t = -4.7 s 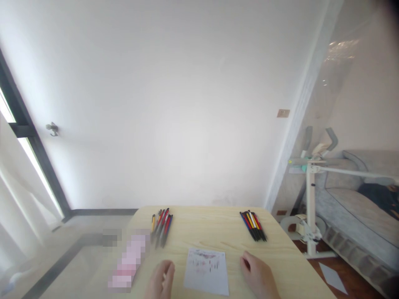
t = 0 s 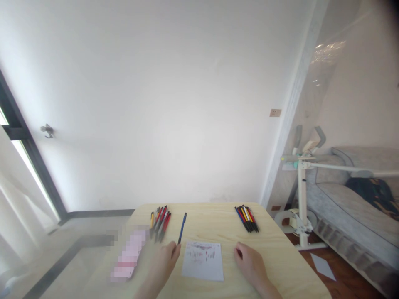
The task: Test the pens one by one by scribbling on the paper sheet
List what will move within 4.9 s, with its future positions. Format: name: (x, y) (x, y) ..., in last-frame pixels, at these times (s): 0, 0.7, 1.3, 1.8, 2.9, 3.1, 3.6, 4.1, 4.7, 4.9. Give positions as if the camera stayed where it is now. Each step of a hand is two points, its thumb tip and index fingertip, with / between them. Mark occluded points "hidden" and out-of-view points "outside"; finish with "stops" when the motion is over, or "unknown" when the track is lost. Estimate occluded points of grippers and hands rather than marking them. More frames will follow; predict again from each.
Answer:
blue pen: (182, 228) (193, 236) (192, 239) (201, 241) (191, 271) (191, 271) (188, 276) stops
left hand: (179, 247)/(175, 260) (183, 251)/(187, 263) (190, 260)/(193, 262) (202, 268)/(203, 268) (196, 262)/(198, 283) (192, 261)/(193, 285) (190, 267)/(191, 290) (188, 269)/(191, 285) (184, 267)/(190, 282) (180, 266)/(188, 282)
right hand: (238, 250)/(239, 258) (239, 250)/(239, 258) (239, 250)/(240, 259) (239, 250)/(239, 259) (211, 267)/(212, 287) (210, 268)/(212, 288) (208, 280)/outside (205, 288)/outside stops

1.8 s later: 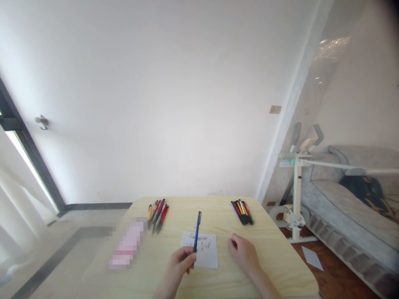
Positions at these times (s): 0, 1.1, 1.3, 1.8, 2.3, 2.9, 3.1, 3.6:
blue pen: (197, 232) (187, 259) (186, 259) (183, 264) (181, 265) (181, 265) (181, 265) (185, 263)
left hand: (197, 256)/(198, 256) (192, 251)/(193, 270) (188, 250)/(188, 272) (186, 255)/(186, 276) (184, 257)/(186, 271) (180, 255)/(186, 269) (176, 254)/(183, 269) (171, 252)/(180, 261)
right hand: (233, 241)/(233, 249) (206, 255)/(207, 273) (205, 256)/(206, 275) (203, 267)/(205, 285) (199, 274)/(202, 288) (199, 275)/(201, 286) (199, 272)/(202, 287) (202, 269)/(206, 285)

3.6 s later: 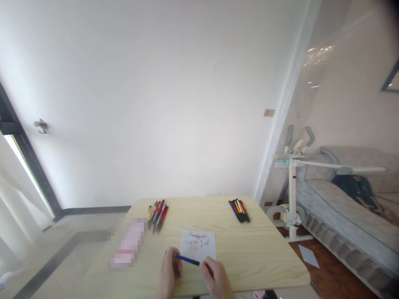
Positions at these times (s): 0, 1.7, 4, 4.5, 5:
left hand: (171, 248)/(180, 257) (185, 251)/(184, 269) unknown

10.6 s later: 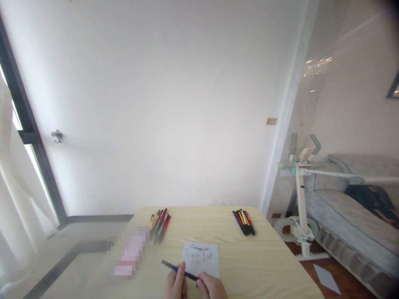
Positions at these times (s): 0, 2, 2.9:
left hand: (185, 262)/(184, 287) (186, 262)/(185, 293) (184, 263)/(184, 295)
right hand: (197, 279)/(196, 290) (199, 280)/(198, 289) (201, 283)/(196, 278)

